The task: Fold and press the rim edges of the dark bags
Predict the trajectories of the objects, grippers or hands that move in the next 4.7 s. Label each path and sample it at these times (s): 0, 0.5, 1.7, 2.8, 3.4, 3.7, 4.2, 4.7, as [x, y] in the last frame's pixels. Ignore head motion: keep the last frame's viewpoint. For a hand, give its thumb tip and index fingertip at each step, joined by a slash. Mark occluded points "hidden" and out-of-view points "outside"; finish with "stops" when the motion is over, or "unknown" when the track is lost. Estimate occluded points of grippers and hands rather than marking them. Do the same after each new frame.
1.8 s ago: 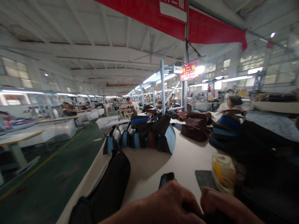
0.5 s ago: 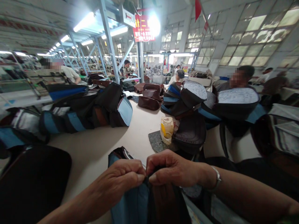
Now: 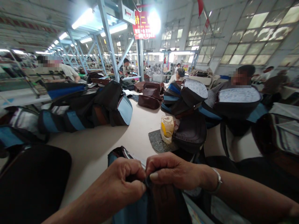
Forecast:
dark bag with blue and brown panels: [149, 202] [151, 204] [152, 201] [153, 202] [149, 201] [146, 204] [160, 202] [127, 196]
left hand: [139, 189]/[139, 191] [145, 190]/[138, 190] [141, 185]/[139, 186] [141, 176]/[142, 187] [137, 177]/[144, 183] [150, 169]/[146, 188] [155, 189]/[149, 203] [109, 184]/[102, 194]
right hand: [150, 185]/[152, 183] [154, 188]/[152, 184] [158, 182]/[153, 181] [155, 180]/[154, 177] [159, 182]/[158, 185] [159, 185]/[166, 194] [171, 205]/[159, 175] outside/[146, 176]

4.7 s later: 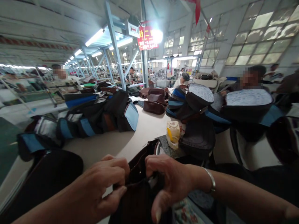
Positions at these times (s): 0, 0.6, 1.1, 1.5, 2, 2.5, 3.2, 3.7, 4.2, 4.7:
dark bag with blue and brown panels: [138, 198] [138, 215] [144, 207] [146, 207] [141, 207] [142, 205] [143, 205] [142, 207] [140, 213] [139, 211]
left hand: [121, 186]/[116, 195] [136, 201]/[137, 206] [139, 192]/[139, 199] [137, 190]/[141, 200] [135, 191]/[142, 197] [134, 191]/[136, 201] [136, 192]/[131, 203] [135, 191]/[130, 206] [138, 200]/[133, 214] [136, 183]/[134, 203]
right hand: outside/[155, 180] outside/[148, 192] [144, 191]/[148, 190] [149, 188]/[144, 186] [148, 196]/[147, 194] [145, 179]/[144, 178] [142, 183]/[144, 183] [140, 190]/[142, 190] [149, 202]/[143, 203] [146, 204]/[153, 198]

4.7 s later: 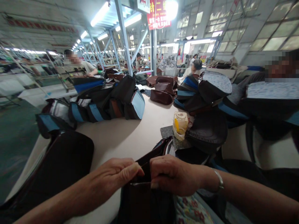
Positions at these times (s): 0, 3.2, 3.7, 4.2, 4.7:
dark bag with blue and brown panels: [146, 198] [99, 169] [125, 184] [132, 201] [135, 202]
left hand: [143, 171]/[140, 188] [147, 167]/[135, 167] [120, 136]/[121, 148] [150, 183]/[145, 183] [145, 184]/[142, 186]
right hand: [152, 192]/[160, 187] [133, 171]/[140, 169] [159, 202]/[156, 168] [161, 217]/[150, 165] [151, 199]/[152, 173]

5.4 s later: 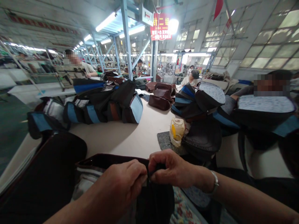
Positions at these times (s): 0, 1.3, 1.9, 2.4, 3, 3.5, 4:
dark bag with blue and brown panels: [140, 202] [134, 204] [157, 190] [133, 186] [140, 193] [140, 198] [144, 200]
left hand: [140, 176]/[143, 187] [151, 181]/[139, 195] [145, 176]/[145, 183] [98, 203]/[109, 200] [137, 207]/[130, 212] [126, 209]/[129, 211] [126, 199]/[129, 209]
right hand: [152, 182]/[151, 178] [155, 186]/[156, 188] [162, 177]/[167, 178] [144, 192]/[146, 178] [142, 209]/[145, 196] [140, 203]/[144, 193] [141, 196]/[143, 191]

